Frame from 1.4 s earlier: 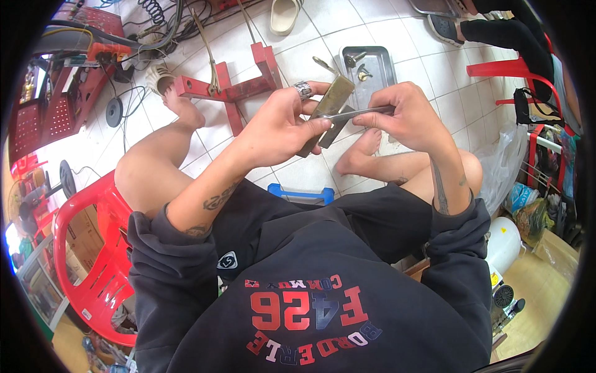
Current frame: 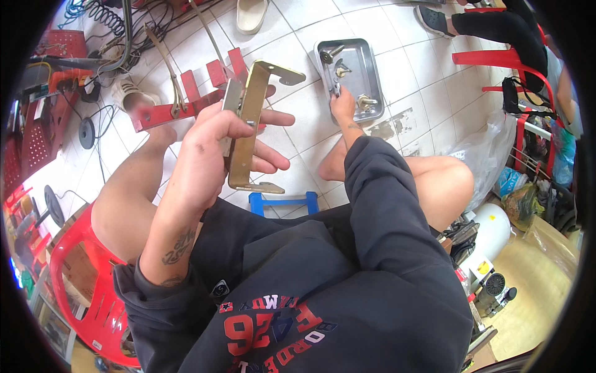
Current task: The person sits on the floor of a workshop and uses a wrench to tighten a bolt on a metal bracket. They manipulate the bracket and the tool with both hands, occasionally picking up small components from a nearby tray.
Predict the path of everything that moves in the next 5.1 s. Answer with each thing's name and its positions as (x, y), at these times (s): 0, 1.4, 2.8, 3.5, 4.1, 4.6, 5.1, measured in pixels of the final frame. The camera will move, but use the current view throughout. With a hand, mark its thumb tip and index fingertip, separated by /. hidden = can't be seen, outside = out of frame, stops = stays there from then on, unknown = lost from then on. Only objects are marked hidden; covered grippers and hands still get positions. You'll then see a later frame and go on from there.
brass-colored metal bracket: (248, 126) (279, 111) (298, 144) (291, 124) (270, 112) (283, 118) (287, 120)
steel wrench: (335, 86) (328, 83) (314, 129) (322, 64) (352, 92) (334, 103) (324, 103)
small steel nut: hidden (285, 105) hidden (295, 119) (274, 109) (287, 114) (290, 117)
left hand: (239, 122)/(271, 97) (289, 140)/(284, 101) (305, 169)/(318, 135) (301, 155)/(304, 97) (286, 151)/(293, 91) (293, 149)/(296, 95) (295, 151)/(293, 97)
right hand: (331, 94)/(337, 91) (298, 116)/(296, 97) (316, 140)/(309, 131) (320, 85)/(317, 72) (312, 134)/(308, 99) (304, 132)/(299, 105) (295, 133)/(301, 106)

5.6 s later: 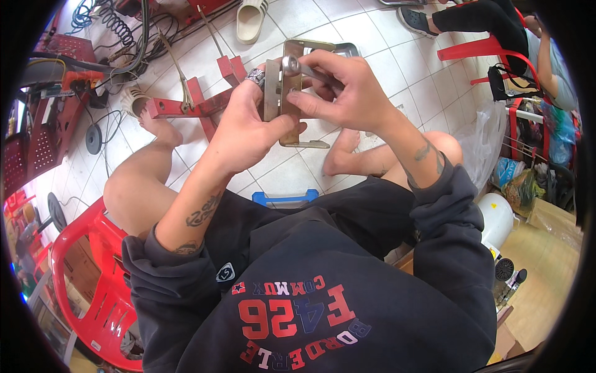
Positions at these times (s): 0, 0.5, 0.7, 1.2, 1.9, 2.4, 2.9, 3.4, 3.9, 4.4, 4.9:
brass-colored metal bracket: (289, 95) (289, 93) (290, 94) (289, 91) (280, 80) (272, 85) (263, 91) (246, 74) (266, 68) (273, 71) (265, 64)
steel wrench: (315, 74) (311, 80) (313, 77) (313, 78) (293, 84) (555, 151) hidden (321, 48) (307, 67) (298, 75) (308, 68)
left hand: (297, 117)/(301, 80) (296, 114)/(294, 82) (295, 114)/(296, 82) (294, 113)/(297, 81) (295, 110)/(291, 89) (275, 99)/(272, 74) (259, 89)/(251, 68) (245, 68)/(249, 54) (271, 83)/(258, 46) (286, 82)/(267, 49) (272, 62)/(261, 51)
right hand: (295, 98)/(301, 80) (295, 100)/(304, 85) (296, 99)/(302, 84) (297, 100)/(305, 83) (291, 97)/(290, 81) (552, 136)/(498, 126) unknown

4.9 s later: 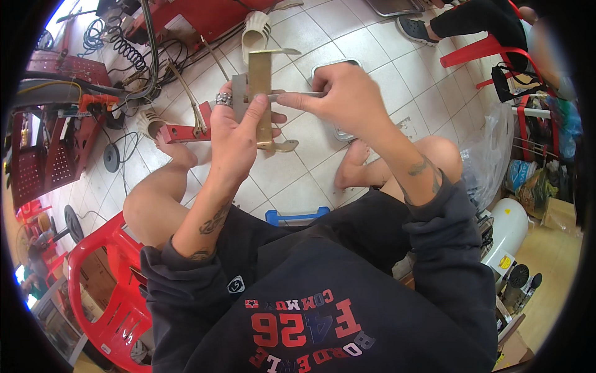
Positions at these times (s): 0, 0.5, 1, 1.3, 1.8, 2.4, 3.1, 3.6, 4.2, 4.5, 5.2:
brass-colored metal bracket: (260, 95) (254, 94) (262, 108) (267, 111) (273, 111) (277, 107) (272, 108) (275, 106) (270, 124) (267, 141) (265, 146)
steel wrench: (300, 95) (278, 113) (296, 98) (298, 103) (300, 106) (306, 104) (302, 108) (307, 104) (297, 116) (295, 128) (292, 134)
left hand: (264, 94)/(256, 82) (254, 92)/(244, 78) (235, 81)/(261, 81) (249, 86)/(265, 85) (272, 102)/(270, 85) (281, 114)/(274, 85) (274, 115)/(267, 85) (279, 116)/(270, 81) (263, 93)/(282, 107) (278, 103)/(290, 125) (273, 101)/(291, 127)
right hand: (286, 103)/(323, 102) (282, 119)/(295, 139) (307, 104)/(313, 101) (309, 109)/(312, 105) (309, 114)/(332, 104) (310, 114)/(332, 88) (304, 114)/(328, 96) (312, 108)/(322, 63) (304, 120)/(342, 116) (307, 130)/(345, 125) (302, 134)/(334, 131)

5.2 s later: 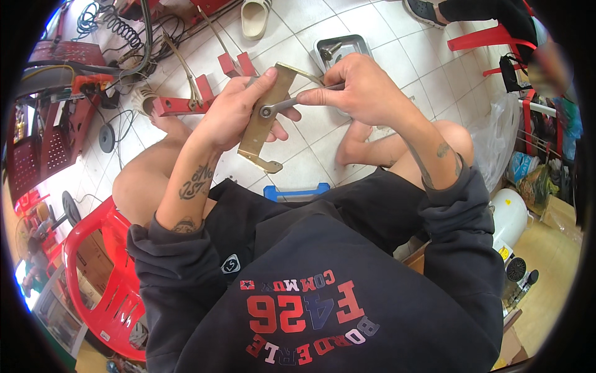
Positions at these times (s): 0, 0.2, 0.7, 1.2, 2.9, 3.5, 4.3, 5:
brass-colored metal bracket: (264, 114) (273, 113) (275, 129) (261, 134) (255, 107) (253, 103) (237, 109) (244, 101)
steel wrench: (294, 102) (300, 99) (299, 107) (294, 107) (280, 105) (278, 83) (262, 88) (268, 86)
left hand: (274, 64)/(292, 95) (280, 74)/(301, 100) (288, 88)/(304, 96) (279, 89)/(289, 92) (258, 72)/(267, 71) (259, 66)/(264, 62) (248, 70)/(254, 65) (249, 66)/(255, 62)
right hand: (305, 102)/(339, 100) (313, 104)/(341, 97) (306, 106)/(329, 89) (292, 116)/(324, 102) (272, 127)/(270, 41) (269, 114)/(289, 55) (285, 86)/(270, 62) (278, 91)/(273, 54)

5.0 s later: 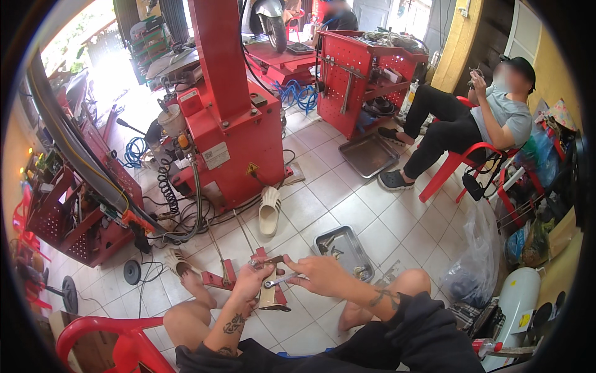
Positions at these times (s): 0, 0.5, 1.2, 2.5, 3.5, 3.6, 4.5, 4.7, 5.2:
brass-colored metal bracket: (268, 286) (270, 286) (267, 282) (309, 280) (307, 303) (299, 297) (304, 280) (301, 276) (282, 285)
steel wrench: (284, 279) (287, 274) (285, 280) (328, 262) (341, 268) (338, 271) (327, 271) stops
left hand: (272, 265)/(275, 262) (272, 265)/(274, 258) (268, 258)/(267, 252) (305, 278)/(305, 274) (317, 299)/(309, 305) (307, 286)/(306, 295) (299, 294)/(299, 287) (297, 290)/(297, 283) (282, 275)/(285, 262)
right hand: (290, 282)/(287, 259) (294, 282)/(290, 263) (289, 283)/(286, 253) (314, 269)/(315, 280) (348, 274)/(348, 273) (344, 277)/(345, 276) (333, 256)/(338, 252) (334, 255)/(337, 253) (347, 229)/(346, 230)

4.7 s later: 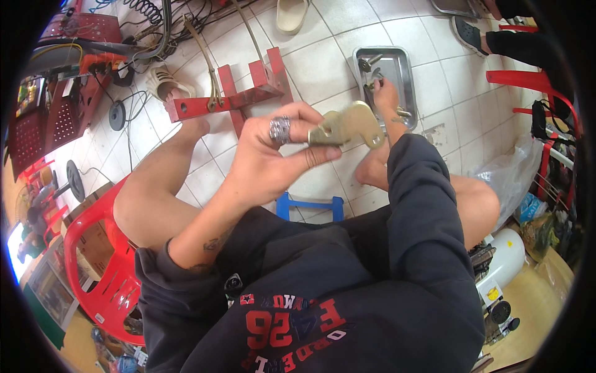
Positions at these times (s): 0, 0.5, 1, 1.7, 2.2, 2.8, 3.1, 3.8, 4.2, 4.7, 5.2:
brass-colored metal bracket: (346, 128) (305, 147) (300, 160) (329, 117) (332, 121) (331, 123) (337, 124) (309, 150) (308, 130) (303, 110) (312, 104)
long bolt with brass plate: (376, 79) (429, 80) outside (477, 275) (468, 285) outside (470, 365) (426, 280) (372, 279) (380, 273) (313, 242)
left hand: (333, 157)/(336, 142) (309, 129)/(321, 93) (314, 135)/(323, 123) (341, 139)/(342, 120) (340, 145)/(338, 128) (335, 145)/(335, 129) (337, 144)/(341, 131) (326, 132)/(334, 138) (322, 126)/(326, 132) (319, 106)/(322, 110) (324, 111)/(323, 98)
right hand: (375, 80)/(379, 80) (420, 59)/(418, 61) (389, 122)/(373, 111) (426, 93)/(436, 61) (427, 95)/(434, 67) (424, 131)/(414, 92) (415, 131)/(408, 94) (363, 145)/(354, 116) (344, 152)/(336, 123) (340, 147)/(333, 121) (348, 147)/(330, 118)

